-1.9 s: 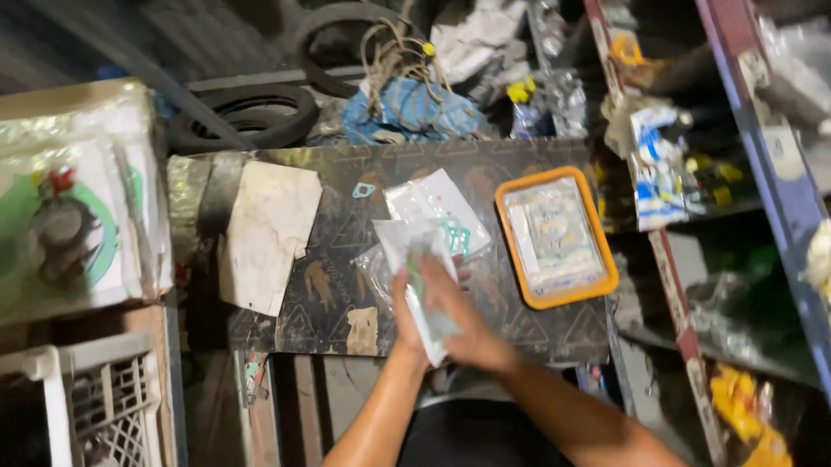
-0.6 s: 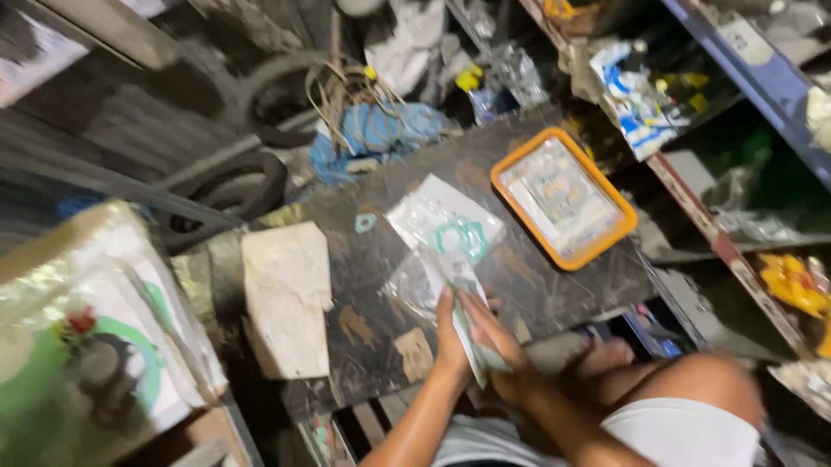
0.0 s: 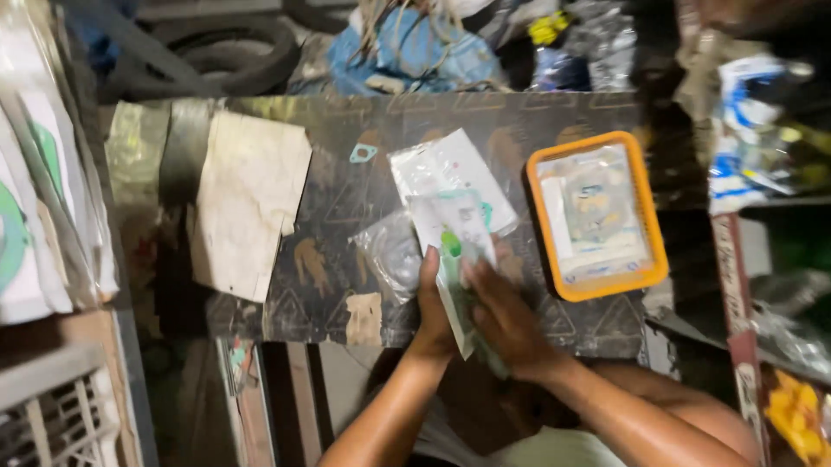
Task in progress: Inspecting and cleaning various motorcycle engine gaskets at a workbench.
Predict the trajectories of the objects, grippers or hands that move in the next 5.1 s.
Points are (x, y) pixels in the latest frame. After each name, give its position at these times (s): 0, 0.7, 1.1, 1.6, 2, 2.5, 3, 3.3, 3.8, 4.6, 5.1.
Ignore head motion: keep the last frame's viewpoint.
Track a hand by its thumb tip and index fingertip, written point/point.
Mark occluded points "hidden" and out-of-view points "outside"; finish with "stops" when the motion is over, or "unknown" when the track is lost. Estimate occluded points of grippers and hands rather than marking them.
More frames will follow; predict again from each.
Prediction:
white gasket packet with green apple logo: (454, 259) (514, 273) (503, 269) (499, 238) (478, 244) (507, 292) (497, 275) (470, 243) (516, 234) (568, 216) (582, 213)
grey-green wiping cloth: (478, 311) (537, 211) (533, 190) (510, 242) (505, 262) (538, 290) (537, 250) (518, 284) (597, 249) (615, 232) (492, 250)
left hand: (428, 251)/(488, 238) (485, 278)/(521, 269) (487, 262)/(521, 261) (471, 246)/(490, 246) (445, 249)/(492, 243) (522, 305)/(538, 306) (515, 292)/(513, 271) (481, 254)/(469, 241) (497, 253)/(486, 243) (520, 248)/(518, 229) (412, 274)/(408, 264)
right hand: (476, 314)/(466, 271) (529, 253)/(520, 213) (523, 230)/(520, 191) (497, 288)/(487, 247) (502, 317)/(503, 312) (523, 247)/(510, 204) (535, 258)/(537, 227) (540, 279)/(526, 269) (580, 240)/(581, 248) (602, 227)/(604, 219) (495, 238)/(493, 219)

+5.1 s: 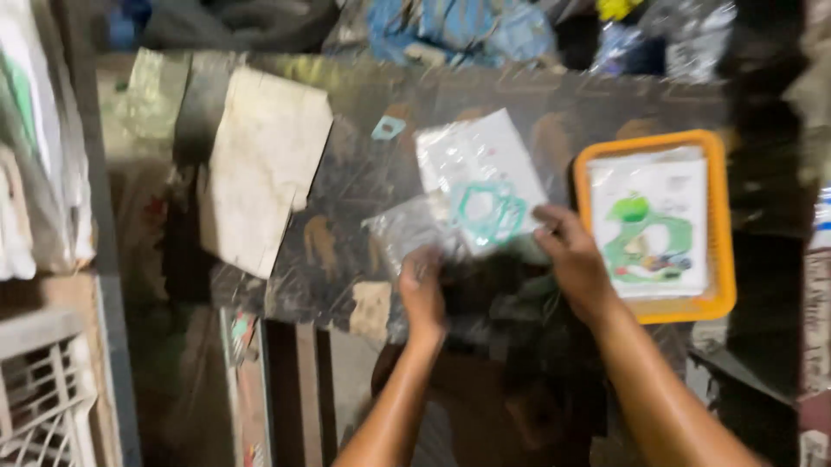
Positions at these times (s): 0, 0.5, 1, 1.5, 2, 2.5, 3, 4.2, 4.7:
grey-green wiping cloth: (530, 246) (493, 243) (565, 261) (600, 262) (563, 289) (559, 259) (582, 248) (528, 268) (491, 318)
pale mint cylinder gasket: (487, 211) (471, 217) (541, 239) (553, 254) (541, 270) (531, 272) (546, 327) (517, 253) (491, 307)
teal green cylinder gasket: hidden (483, 225) (536, 258) (540, 269) (518, 291) hidden hidden hidden hidden
left hand: (435, 261)/(432, 248) (447, 235)/(439, 223) (505, 238)/(514, 234) (503, 248)/(493, 239) (496, 240)/(497, 235) (515, 253)/(496, 248) (532, 257)/(534, 255) (467, 211)/(479, 214) (483, 291)/(476, 290)
right hand: (536, 234)/(536, 212) (498, 225)/(510, 208) (570, 240)/(571, 224) (603, 230)/(587, 249) (591, 257)/(579, 277) (551, 255)/(560, 245) (578, 238)/(577, 260) (531, 259)/(543, 244) (501, 293)/(504, 299)

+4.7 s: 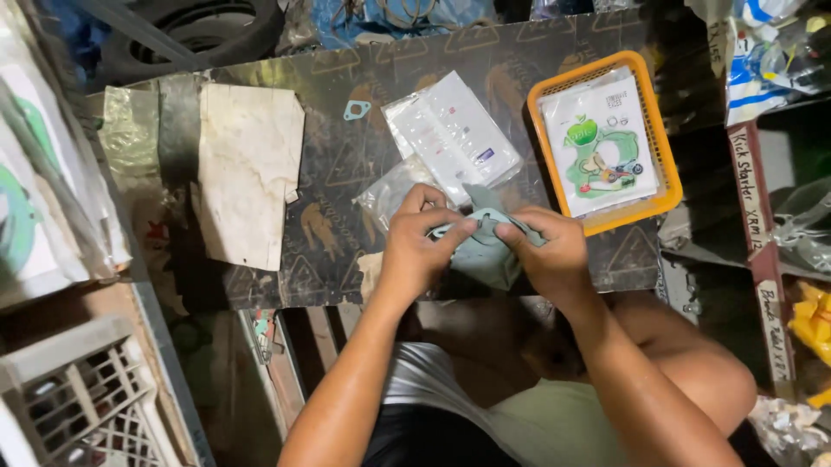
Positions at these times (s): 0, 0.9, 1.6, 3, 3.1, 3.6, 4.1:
grey-green wiping cloth: (488, 249) (456, 285) (435, 297) (427, 304) (430, 294) (482, 290) (561, 213)
pale mint cylinder gasket: (483, 230) (440, 256) (413, 256) (400, 285) (396, 274) (447, 267) (534, 220)
left hand: (475, 225)/(469, 226) (428, 243)/(432, 244) (372, 201)/(394, 206) (407, 255)/(402, 271) (404, 241)/(402, 259) (450, 249)/(446, 257) (512, 194)/(506, 211)
right hand: (491, 225)/(496, 230) (464, 265)/(474, 278) (445, 271)/(449, 263) (422, 275)/(428, 288) (422, 269)/(426, 275) (476, 274)/(479, 267) (535, 208)/(541, 194)

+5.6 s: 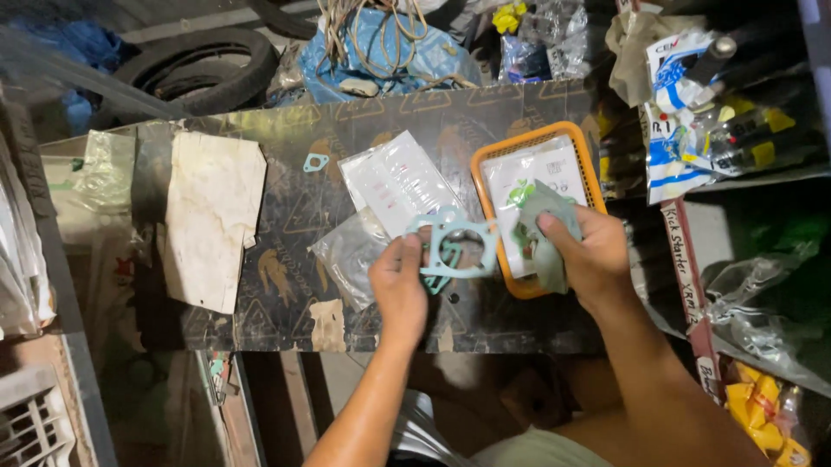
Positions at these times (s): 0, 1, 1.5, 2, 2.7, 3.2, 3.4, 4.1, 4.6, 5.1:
grey-green wiping cloth: (548, 233) (592, 248) (492, 264) (558, 240) (490, 242) (502, 241) (501, 257) (500, 263) (492, 272) (501, 253)
pale mint cylinder gasket: (456, 246) (545, 231) (558, 217) stops
teal green cylinder gasket: (440, 269) (440, 269) (464, 283) (460, 266) (438, 261) (448, 250) (455, 262) (455, 250) (447, 260) (458, 253)
left hand: (414, 234)/(436, 244) (449, 232)/(448, 215) (456, 229)/(456, 219) (461, 246)/(471, 236) (434, 228)/(437, 234) (433, 211)/(435, 219) (453, 220)/(456, 227) (443, 220)/(442, 229) (447, 237)/(451, 237) (436, 231)/(445, 237)
right hand: (531, 213)/(535, 233) (568, 231)/(601, 247) (485, 274)/(492, 273) (527, 232)/(546, 250) (501, 242)/(487, 260) (518, 244)/(504, 264) (475, 262)/(502, 284) (494, 250)/(491, 260) (492, 276)/(493, 274) (505, 241)/(495, 251)

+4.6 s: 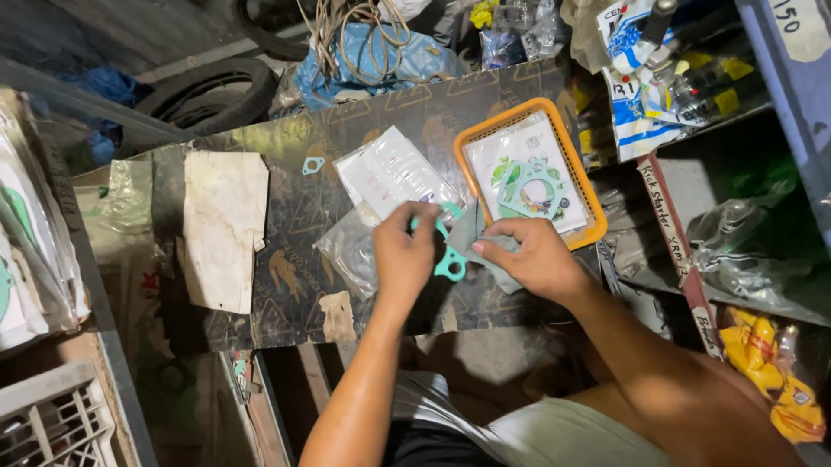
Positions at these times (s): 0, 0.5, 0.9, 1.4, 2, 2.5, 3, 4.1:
grey-green wiping cloth: (480, 244) (488, 225) (479, 227) (492, 231) (498, 216) (518, 202) (512, 213) (476, 240)
teal green cylinder gasket: (444, 241) (454, 234) (451, 277) (450, 244) (460, 237) (443, 233) (457, 237) (433, 228)
left hand: (433, 213)/(437, 213) (420, 207)/(431, 213) (454, 225)/(455, 231) (431, 201)/(426, 193) (450, 194)/(443, 192) (433, 186)/(426, 179) (460, 195)/(457, 188) (423, 180)/(414, 175)
right hand: (480, 247)/(482, 246) (490, 213)/(482, 224) (473, 241)/(470, 251) (482, 224)/(482, 231) (498, 203)/(491, 210) (506, 200)/(506, 201) (492, 216)/(495, 209) (455, 245)/(460, 245)

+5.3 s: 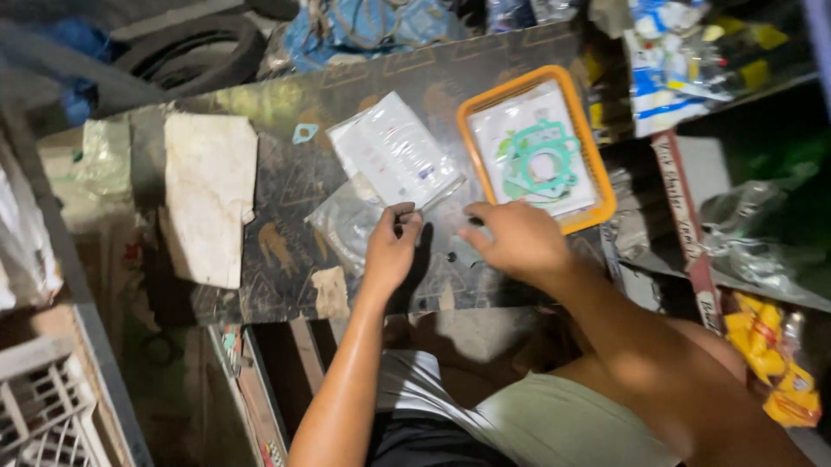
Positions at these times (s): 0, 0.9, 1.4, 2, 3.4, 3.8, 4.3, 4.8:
grey-green wiping cloth: (470, 243) (404, 267) (499, 179) (478, 188) (485, 125) (526, 182) (482, 170) hidden
clear plastic bag with metal gasket: (343, 224) (336, 238) (456, 221) (508, 151) (491, 184) (495, 184) (460, 203) (457, 154)
left hand: (418, 220)/(413, 209) (355, 244)/(354, 237) (451, 215)/(470, 217) (474, 133)/(490, 134) (463, 162)/(463, 163) (477, 186)/(459, 174) (443, 199)/(453, 192) (466, 188)/(426, 141)
right hand: (468, 232)/(471, 215) (408, 242)/(400, 230) (489, 179)/(481, 157) (473, 249)/(457, 209) (484, 190)/(506, 147) (484, 185)/(511, 162) (479, 208)/(476, 168) (456, 240)/(451, 221)

